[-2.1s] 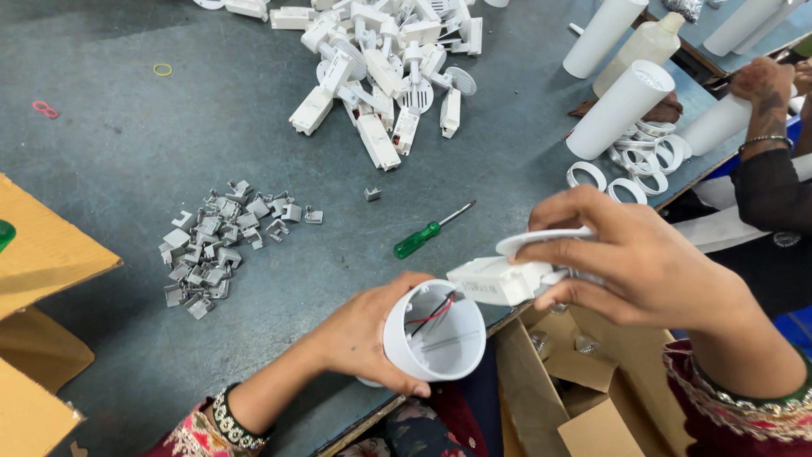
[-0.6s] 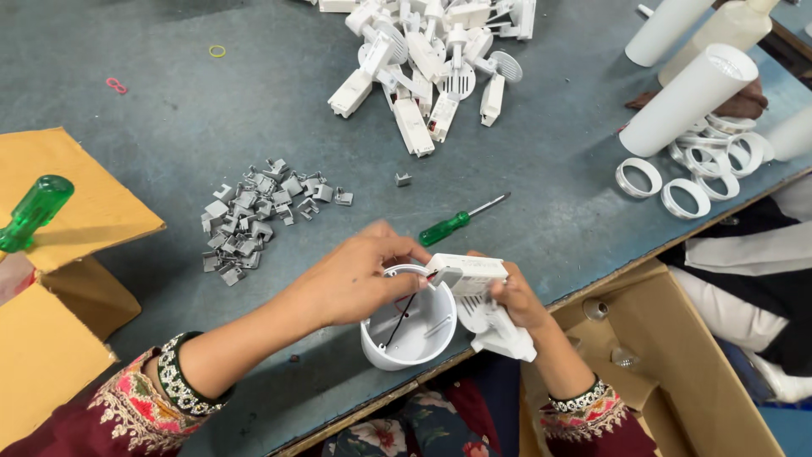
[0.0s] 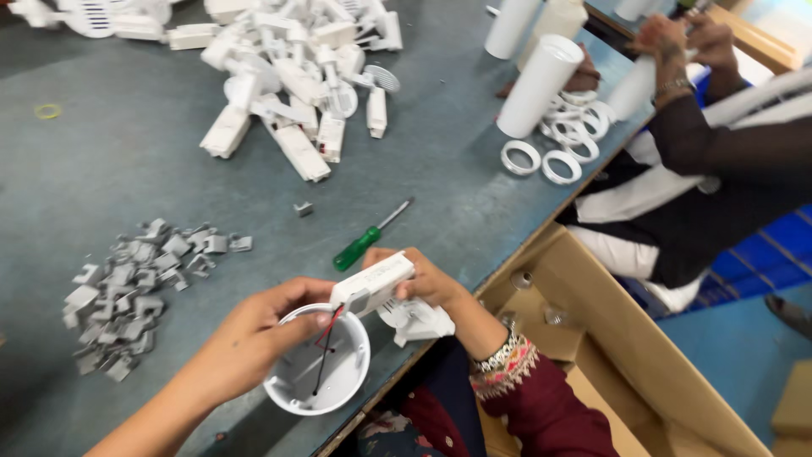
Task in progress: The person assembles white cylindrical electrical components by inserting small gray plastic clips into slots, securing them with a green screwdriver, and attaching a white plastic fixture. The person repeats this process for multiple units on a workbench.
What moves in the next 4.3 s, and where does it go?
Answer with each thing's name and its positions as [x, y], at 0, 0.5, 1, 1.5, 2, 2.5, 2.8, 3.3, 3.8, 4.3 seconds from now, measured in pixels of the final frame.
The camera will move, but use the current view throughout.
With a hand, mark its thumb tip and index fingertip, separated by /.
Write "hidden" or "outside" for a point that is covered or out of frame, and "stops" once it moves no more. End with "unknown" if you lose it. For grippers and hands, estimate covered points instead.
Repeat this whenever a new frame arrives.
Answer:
white cylindrical housing: [317, 361] [324, 360] [328, 367] [330, 363] [329, 371] [329, 375] [327, 368] [331, 365] [333, 370] [325, 384]
white fixture with driver box and vented disc: [387, 294] [397, 261] [392, 262] [361, 257] [378, 269] [376, 277] [393, 263] [394, 271] [401, 261] [386, 274]
left hand: [323, 320]/[341, 300] [337, 320]/[353, 282] [344, 304]/[365, 274] [344, 336]/[377, 282] [333, 326]/[365, 266] [337, 325]/[353, 272] [332, 322]/[344, 283] [341, 323]/[352, 302] [354, 340]/[364, 313] [374, 388]/[356, 318]
right hand: [395, 297]/[364, 282] [417, 282]/[385, 250] [410, 289]/[385, 248] [377, 287]/[349, 233] [381, 315]/[341, 283] [424, 275]/[376, 258] [423, 269]/[388, 242] [414, 286]/[386, 256] [404, 275]/[392, 251] [402, 300]/[387, 251]

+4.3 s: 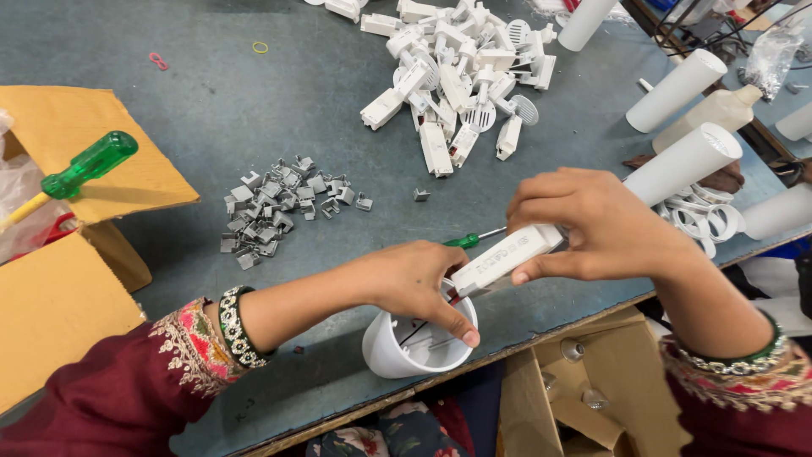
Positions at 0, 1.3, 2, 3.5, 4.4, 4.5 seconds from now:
white cylindrical housing: [417, 333] [407, 340] [402, 338] [420, 348] [427, 353] [428, 353]
white fixture with driver box and vented disc: [514, 254] [460, 253] [453, 247] [510, 262] stops
left hand: [467, 348]/[454, 291] [415, 300]/[440, 268] [415, 296]/[413, 284] [450, 295]/[466, 285] [464, 298]/[489, 277] [465, 300]/[487, 282]
right hand: [521, 281]/[522, 236] [486, 273]/[464, 227] [475, 260]/[462, 227] [527, 286]/[520, 245] [546, 280]/[494, 247] [538, 279]/[503, 239]

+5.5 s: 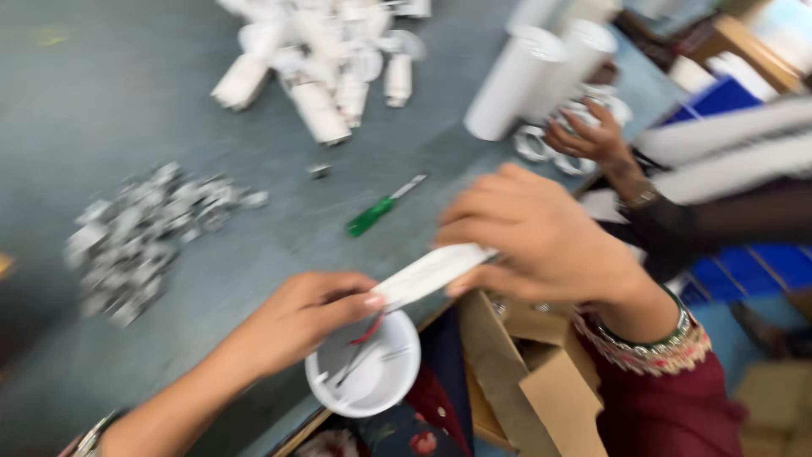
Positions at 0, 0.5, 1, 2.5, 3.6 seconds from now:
white cylindrical housing: [363, 362] [354, 350] [409, 332] [399, 338] [365, 339]
white fixture with driver box and vented disc: [438, 273] [516, 306] [480, 256] [443, 406] [423, 412]
left hand: [375, 303]/[381, 315] [375, 293]/[395, 275] [429, 417]/[412, 342] [398, 446]/[378, 317] [384, 431]/[359, 334]
right hand: [463, 297]/[453, 246] [417, 261]/[478, 253] [390, 212]/[429, 205] outside/[503, 450] [404, 390]/[403, 312]

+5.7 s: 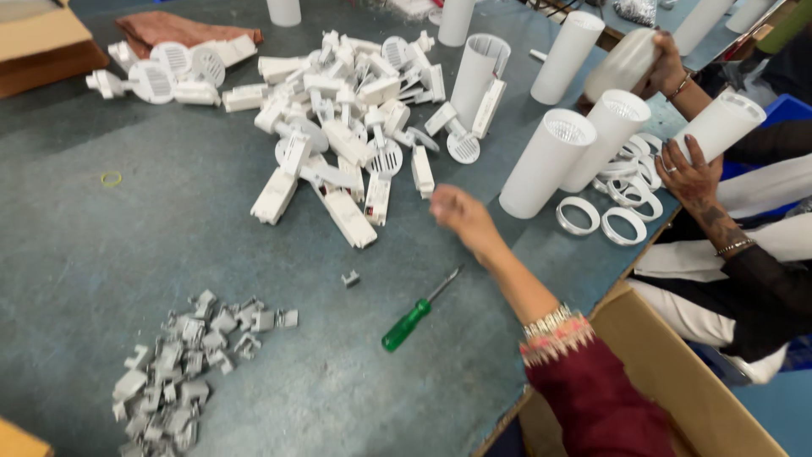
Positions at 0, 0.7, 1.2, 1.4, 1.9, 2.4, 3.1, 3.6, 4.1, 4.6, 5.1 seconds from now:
white cylindrical housing: [547, 164] [547, 164] [547, 164] [547, 164] [547, 164] [547, 164] [547, 164] [502, 183] outside [191, 425] [191, 425]
left hand: [383, 452]/[384, 432] outside [308, 419]/[318, 407] [318, 422]/[328, 407] [321, 427]/[330, 413] [334, 425]/[344, 415] outside/[370, 454] outside/[386, 455] outside outside outside
right hand: [443, 211]/[443, 192] outside/[439, 435] [404, 384]/[399, 369] [401, 379]/[396, 363] [405, 378]/[401, 361] [406, 408]/[401, 388] [552, 236]/[574, 207] [484, 167]/[535, 125] outside/[145, 446] [298, 351]/[274, 289] [349, 227]/[370, 205]

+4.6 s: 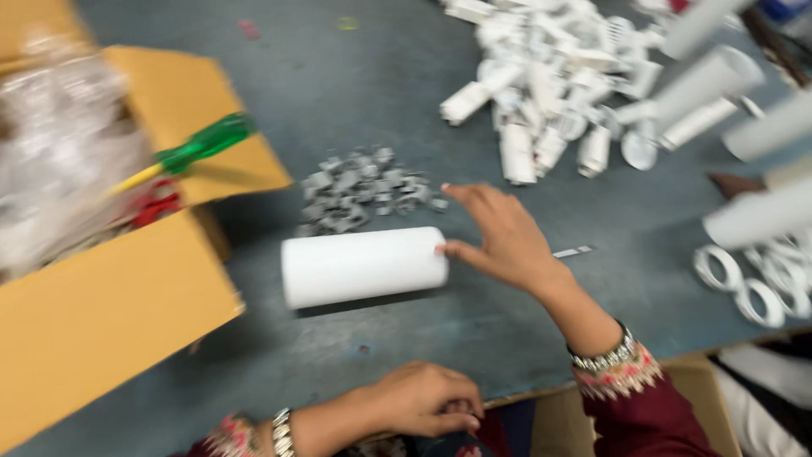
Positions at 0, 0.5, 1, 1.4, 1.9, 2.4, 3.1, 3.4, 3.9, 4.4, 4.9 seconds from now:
white cylindrical housing: [364, 267] [364, 267] [364, 267] [364, 267] [364, 267] [364, 267] [384, 299] [383, 301] [386, 302] [394, 313] [387, 312]
white fixture with driver box and vented disc: [515, 142] [501, 148] [610, 110] [659, 261] [577, 265] [554, 306] [540, 305] [545, 278] [551, 275] stops
left hand: [472, 426]/[474, 415] [461, 404]/[468, 403] [456, 398]/[458, 392] [460, 388]/[461, 384] [470, 388]/[471, 383] [458, 288]/[456, 276] [420, 335]/[443, 270] [422, 335]/[442, 273] [430, 337]/[451, 276] [436, 345]/[454, 285] [433, 350]/[451, 285]
right hand: [445, 253]/[453, 192] [497, 180]/[521, 171] [711, 131]/[676, 121] [661, 295]/[663, 275] [571, 305]/[569, 280] [525, 322]/[514, 302] [502, 293]/[498, 271] [483, 292]/[481, 276] [436, 314]/[428, 308] [432, 281]/[428, 273] [434, 283]/[437, 272]

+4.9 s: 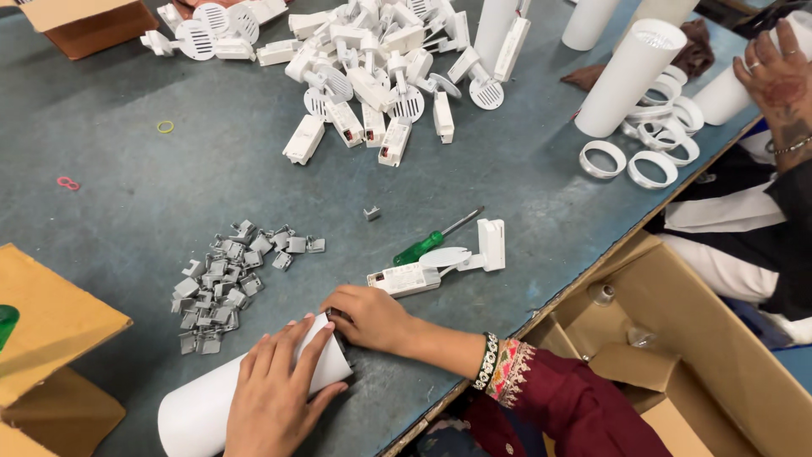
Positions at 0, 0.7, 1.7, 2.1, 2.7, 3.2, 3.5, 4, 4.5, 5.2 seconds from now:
white cylindrical housing: [254, 387] [287, 362] [280, 357] [265, 357] [262, 373] [263, 368] [266, 368] [284, 398] [277, 371] [277, 371]
left hand: [343, 388]/[326, 322] [348, 378]/[326, 321] [339, 378]/[318, 323] [335, 372]/[313, 313] [344, 370]/[328, 311] [344, 369]/[326, 316] [343, 371]/[325, 314] [351, 341]/[329, 322] [342, 333]/[329, 331] [354, 305]/[349, 308]
right hand: [330, 320]/[326, 309] [342, 329]/[337, 317] [339, 337]/[338, 326] [342, 348]/[342, 341] [346, 318]/[342, 310] [358, 354]/[348, 352] [360, 366]/[346, 352] [346, 336]/[343, 331] [348, 319]/[347, 314] [372, 282]/[373, 275]

